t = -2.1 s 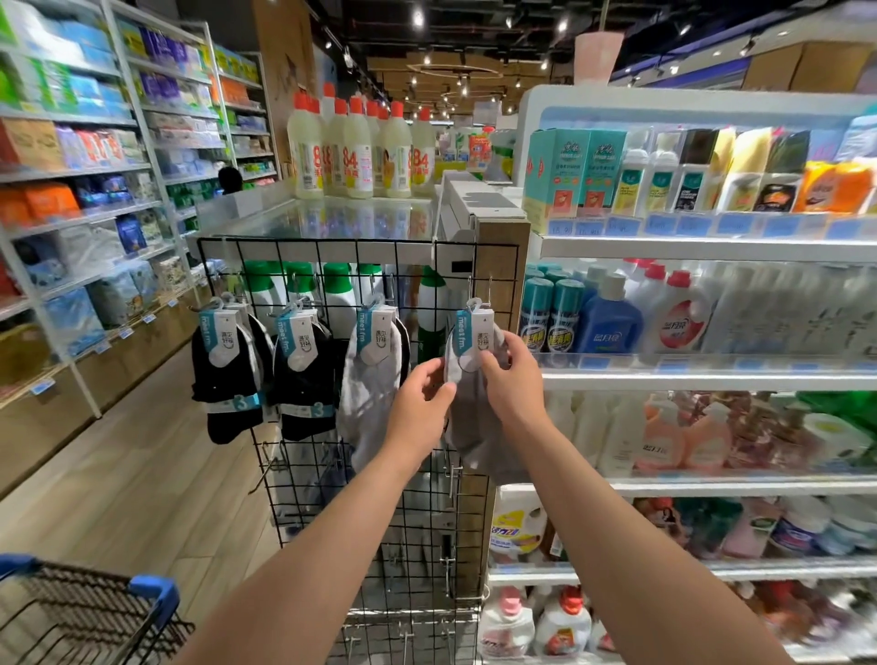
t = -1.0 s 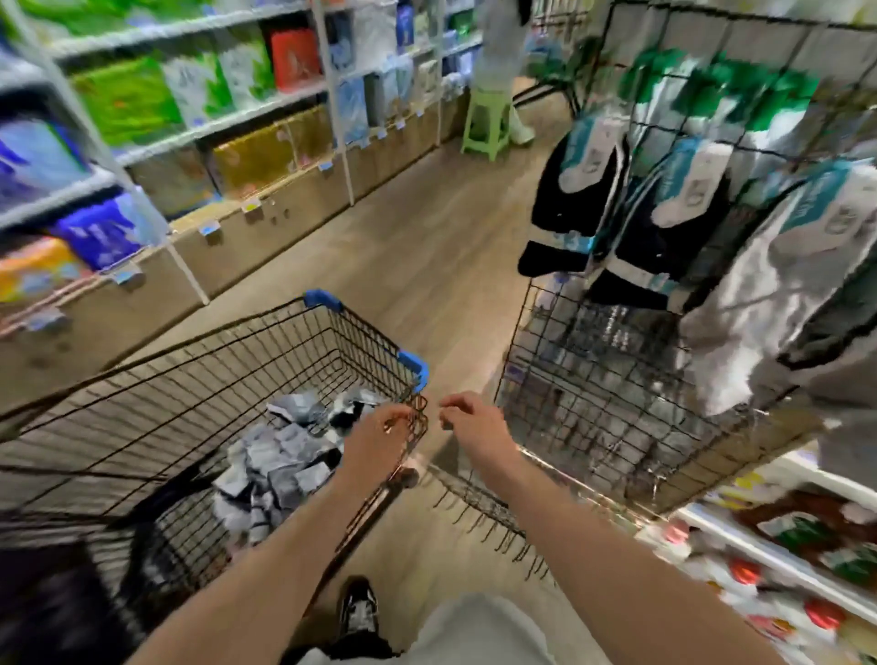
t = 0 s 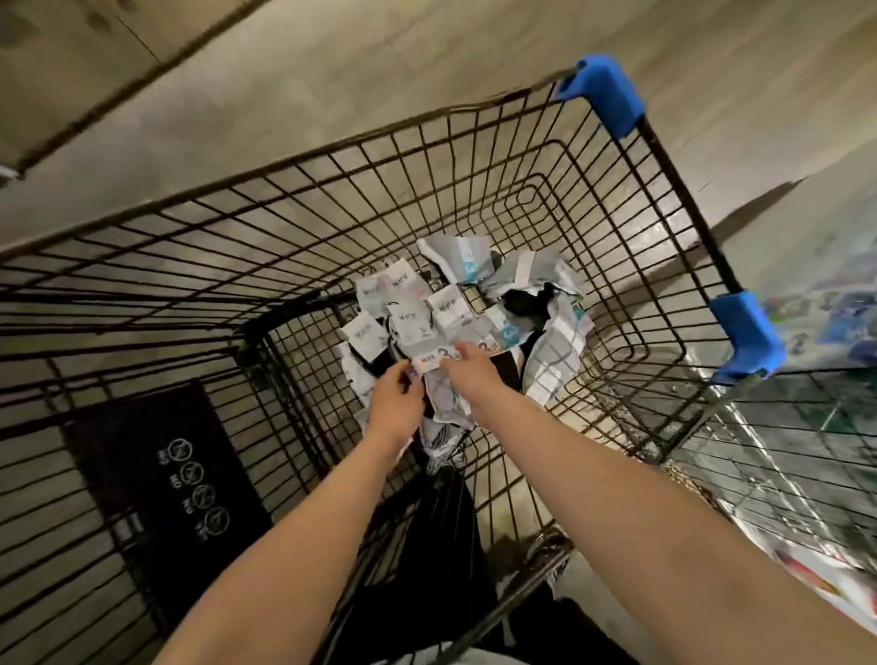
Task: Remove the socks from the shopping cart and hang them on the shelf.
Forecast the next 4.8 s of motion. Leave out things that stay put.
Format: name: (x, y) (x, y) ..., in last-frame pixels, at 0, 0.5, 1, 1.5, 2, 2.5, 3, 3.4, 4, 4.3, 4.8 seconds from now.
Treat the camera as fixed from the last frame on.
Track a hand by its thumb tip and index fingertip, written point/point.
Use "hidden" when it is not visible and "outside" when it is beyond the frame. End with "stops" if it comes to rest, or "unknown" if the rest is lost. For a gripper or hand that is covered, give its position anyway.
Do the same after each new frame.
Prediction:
gray sock pack with white label: (418, 340) (413, 356) (390, 359) (413, 387) (408, 374) (405, 345) (427, 350) (458, 336) outside outside outside
gray sock pack with white label: (459, 318) (459, 318) (459, 318) (459, 318) (459, 318) (459, 318) (449, 311) (512, 311) outside outside outside
left hand: (420, 376)/(417, 366) (397, 388)/(408, 373) (398, 340)/(388, 333) (400, 357)/(423, 350) (395, 341)/(415, 337) (397, 318)/(382, 327) (415, 330)/(405, 329) (461, 317)/(432, 307) outside/(848, 517) outside outside
right hand: (446, 361)/(457, 345) (420, 367)/(431, 351) (397, 376)/(392, 335) (422, 371)/(426, 350) (406, 349)/(413, 330) (429, 311)/(427, 309) (442, 317)/(456, 306) (513, 292)/(514, 290) outside outside outside

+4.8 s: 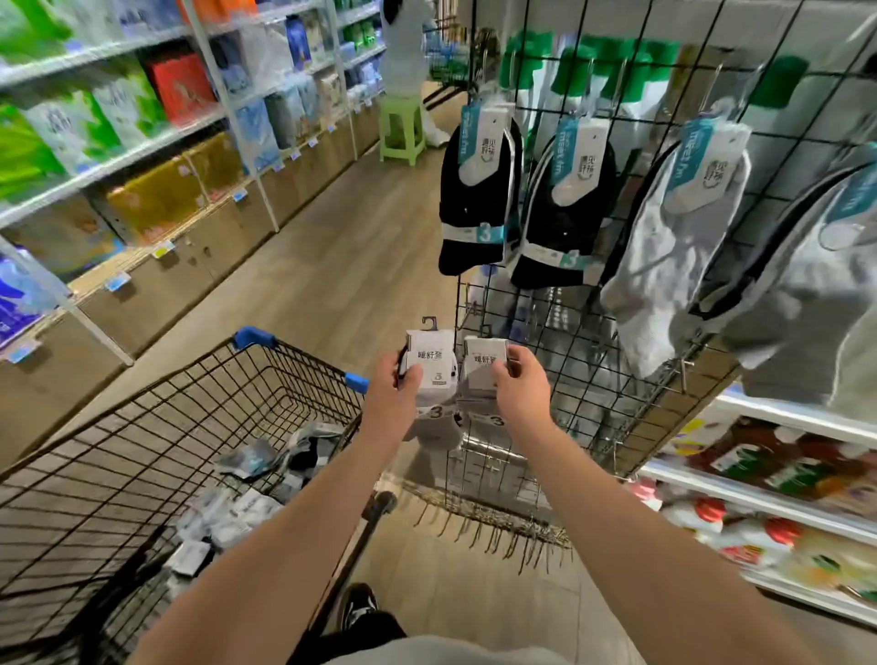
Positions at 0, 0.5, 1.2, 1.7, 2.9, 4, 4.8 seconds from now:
gray sock pack with white label: (433, 384) (447, 383) (449, 386) (463, 390) (468, 369) (475, 377) (466, 368)
gray sock pack with white label: (484, 381) (481, 342) (465, 335) (448, 319) (448, 319) (448, 319) hidden
left hand: (419, 370)/(414, 359) (430, 359)/(431, 353) (436, 360)/(436, 349) (449, 360)/(447, 349) (440, 350)/(446, 326) (455, 349)/(456, 330) (446, 351)/(446, 323)
right hand: (502, 361)/(502, 347) (498, 333)/(498, 321) (475, 337)/(476, 326) (470, 358)/(474, 342) (474, 332)/(484, 331) (487, 341)/(490, 338) (473, 330)/(476, 328)

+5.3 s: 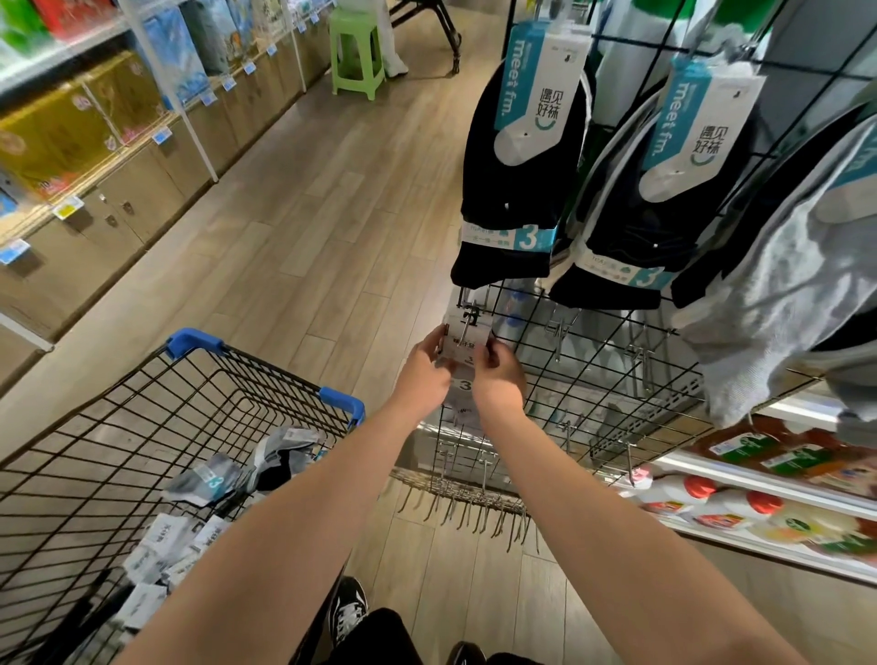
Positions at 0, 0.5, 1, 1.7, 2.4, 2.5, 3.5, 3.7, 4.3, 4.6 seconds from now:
gray sock pack with white label: (463, 359) (460, 388) stops
gray sock pack with teal label: (203, 481) (203, 481) (203, 481) (198, 482) (172, 540) (177, 542) (154, 601) (148, 627) (146, 586) (154, 591)
pale sock pack with white label: hidden hidden (171, 533) (171, 533) (171, 533) (171, 533) (171, 533) (171, 533) (178, 529) (200, 537)
left hand: (448, 367)/(452, 325) (363, 468)/(375, 453) (186, 587)/(197, 567) (189, 512)/(186, 500) (144, 528)/(136, 553) (154, 535)/(141, 553) (134, 585)/(139, 582) (123, 616)/(124, 610) (114, 580)/(121, 581) (124, 575)/(128, 579)
right hand: (482, 344)/(482, 343) (393, 452)/(381, 446) (196, 527)/(190, 524) (195, 488)/(233, 461) (192, 517)/(200, 509) (173, 505)/(207, 504) (157, 568)/(163, 569) (155, 578)/(150, 596) (143, 537)/(152, 521) (146, 542)/(168, 531)

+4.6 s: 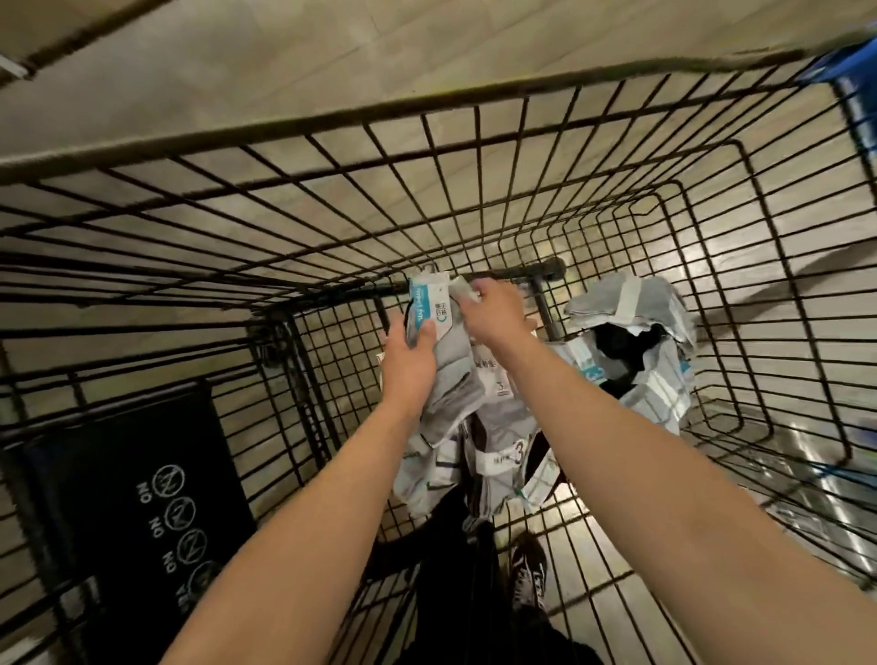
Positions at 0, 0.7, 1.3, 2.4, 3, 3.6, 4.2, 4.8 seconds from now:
gray sock pack with teal label: (444, 357) (478, 368) (557, 355) (565, 327) (788, 502) outside outside outside
pale sock pack with white label: (469, 302) (540, 312) (502, 310) stops
black and gray sock pack: (630, 303) (630, 303) (629, 301) (601, 272) (779, 352) outside outside outside
left hand: (433, 316)/(421, 312) (469, 340)/(463, 328) (566, 318)/(563, 312) (583, 290)/(575, 282) outside unknown
right hand: (457, 288)/(471, 287) (577, 297)/(566, 294) (631, 319)/(640, 305) (641, 299)/(700, 238) outside unknown

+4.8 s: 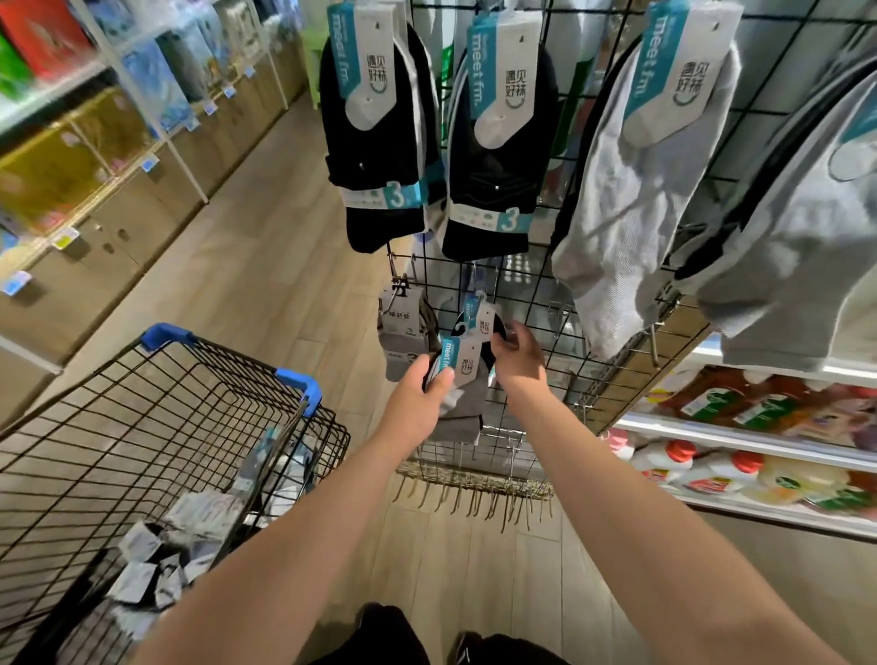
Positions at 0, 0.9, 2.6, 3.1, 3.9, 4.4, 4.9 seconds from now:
gray sock pack with teal label: (459, 384) (479, 360) stops
black and gray sock pack: (482, 326) (501, 336) (501, 336) hidden hidden hidden hidden
black sock pack with teal label: hidden hidden (208, 490) (227, 468) (211, 477) (157, 469) (176, 475)
left hand: (449, 367)/(449, 369) (469, 342)/(461, 333) (182, 517)/(193, 506) (205, 487)/(213, 480) (193, 481)/(203, 471) (141, 477)/(152, 465) (167, 459)/(167, 462)
right hand: (492, 333)/(499, 322) (498, 341)/(505, 331) (235, 490)/(217, 495) (221, 462)/(223, 461) (218, 460)/(214, 449) (160, 441)/(165, 455) (228, 452)/(234, 453)

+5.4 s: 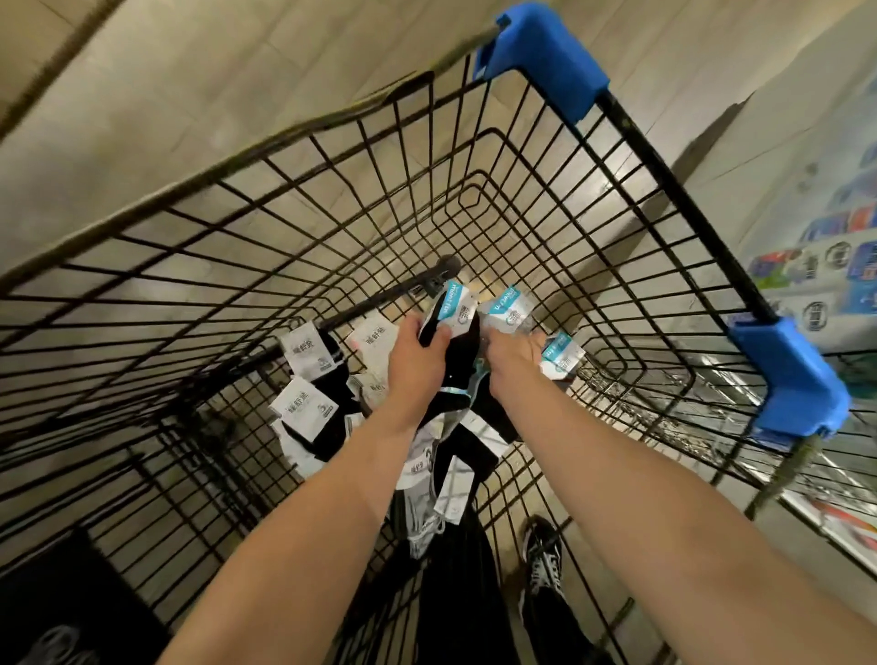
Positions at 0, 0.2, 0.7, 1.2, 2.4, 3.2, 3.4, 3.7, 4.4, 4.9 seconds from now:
black sock pack with teal label: (451, 350) (445, 345) (434, 395) outside outside outside outside outside outside outside
gray sock pack with teal label: (504, 318) (494, 313) (540, 418) outside outside outside outside outside hidden hidden
left hand: (444, 323)/(440, 324) (434, 324)/(429, 323) (417, 378)/(405, 366) outside outside outside outside outside outside outside
right hand: (486, 323)/(520, 335) (492, 313)/(505, 316) (556, 357)/(556, 335) outside outside outside outside outside outside outside

